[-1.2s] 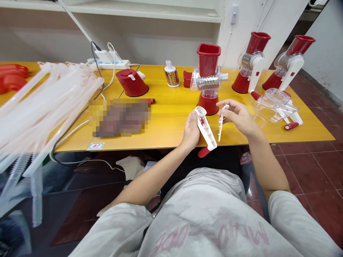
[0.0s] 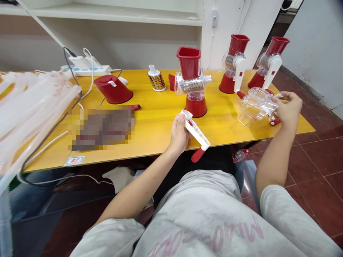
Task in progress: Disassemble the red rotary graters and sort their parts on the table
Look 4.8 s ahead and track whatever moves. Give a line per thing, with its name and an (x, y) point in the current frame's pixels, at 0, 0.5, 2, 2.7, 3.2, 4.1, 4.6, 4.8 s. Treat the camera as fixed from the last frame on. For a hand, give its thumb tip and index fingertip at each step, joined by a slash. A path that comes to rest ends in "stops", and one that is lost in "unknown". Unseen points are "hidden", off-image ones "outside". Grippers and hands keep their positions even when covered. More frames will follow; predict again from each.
white crank handle with red grip: (197, 133) (198, 129) hidden (260, 121) (261, 120) (262, 116) stops
left hand: (182, 109)/(187, 117) (179, 108)/(183, 117) (205, 126)/(200, 126) (205, 126)/(200, 127) (206, 126)/(201, 127) (206, 125)/(200, 126) (206, 125)/(200, 125) (206, 125)/(198, 124)

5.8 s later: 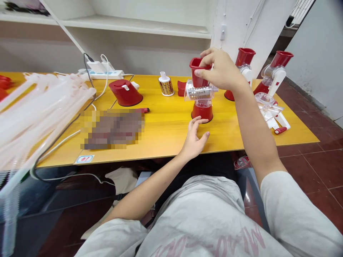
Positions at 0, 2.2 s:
metal grating drum: (200, 93) (188, 91)
clear plastic grater housing: (201, 96) (205, 84)
left hand: (208, 133)/(207, 122) (188, 88)/(183, 82)
right hand: (192, 73)/(199, 76) (207, 96)/(208, 90)

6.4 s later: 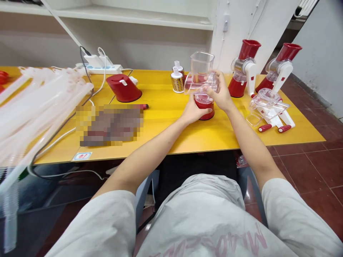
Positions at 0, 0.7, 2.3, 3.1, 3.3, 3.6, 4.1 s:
clear plastic grater housing: (202, 77) (201, 77) (202, 77) (227, 69) (231, 67) (236, 100) (239, 101)
left hand: (210, 110)/(200, 94) (212, 106)/(197, 95) (189, 94)/(183, 75) unknown
right hand: (200, 88)/(204, 71) (195, 88)/(206, 77) (202, 102)/(199, 80) (210, 130)/(204, 129) (210, 139)/(203, 138) (230, 128)/(222, 123) (282, 103)/(290, 85)

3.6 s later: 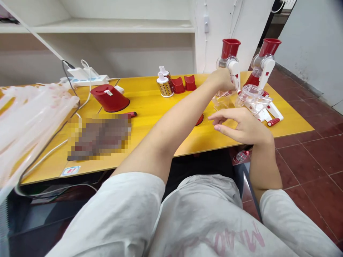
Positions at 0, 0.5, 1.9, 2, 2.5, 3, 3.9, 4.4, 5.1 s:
clear plastic grater housing: (224, 99) (227, 100) (234, 105) stops
red suction base: (199, 119) (199, 119) (199, 119) (199, 119) (184, 112) (110, 55) (116, 83) stops
left hand: (232, 95)/(230, 84) (243, 88)/(234, 84) (208, 96)/(205, 76) (199, 112)/(196, 85) (190, 119)/(188, 95) (137, 59)/(95, 37) (149, 73)/(118, 60) (175, 66)/(158, 21) (209, 106)/(209, 92)
right hand: (214, 128)/(206, 124) (264, 98)/(270, 79) (291, 92)/(301, 71) (301, 94)/(305, 74) (257, 107)/(251, 101) (215, 136)/(207, 132) (200, 138)/(194, 138) unknown

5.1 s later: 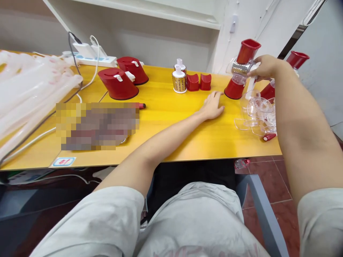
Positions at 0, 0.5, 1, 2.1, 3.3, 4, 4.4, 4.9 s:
red rotary grater: (241, 69) (243, 47) (185, 18) (199, 98) stops
white crank handle with red grip: (251, 84) (261, 48) (224, 49) (213, 121) (229, 131) (219, 141) (208, 134) (194, 156)
left hand: (222, 111)/(223, 96) (224, 96)/(213, 77) outside (192, 86)/(185, 94) (162, 73)/(184, 89) (206, 132)/(211, 116) (209, 116)/(204, 110) (188, 130)/(197, 130)
right hand: (247, 76)/(255, 75) (254, 52)/(260, 56) (214, 39)/(199, 5) (213, 105)/(212, 107) (233, 125)/(221, 123) (217, 144)/(211, 133) (195, 142)/(199, 133) (204, 143)/(205, 141)

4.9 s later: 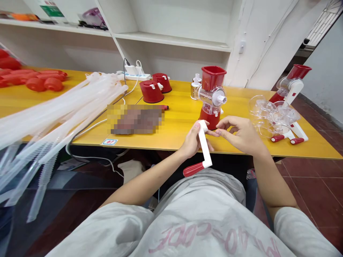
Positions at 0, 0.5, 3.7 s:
white crank handle with red grip: (204, 145) (204, 146) (195, 142)
right hand: (214, 131)/(214, 131) (204, 135)/(209, 135) (210, 140)/(212, 141)

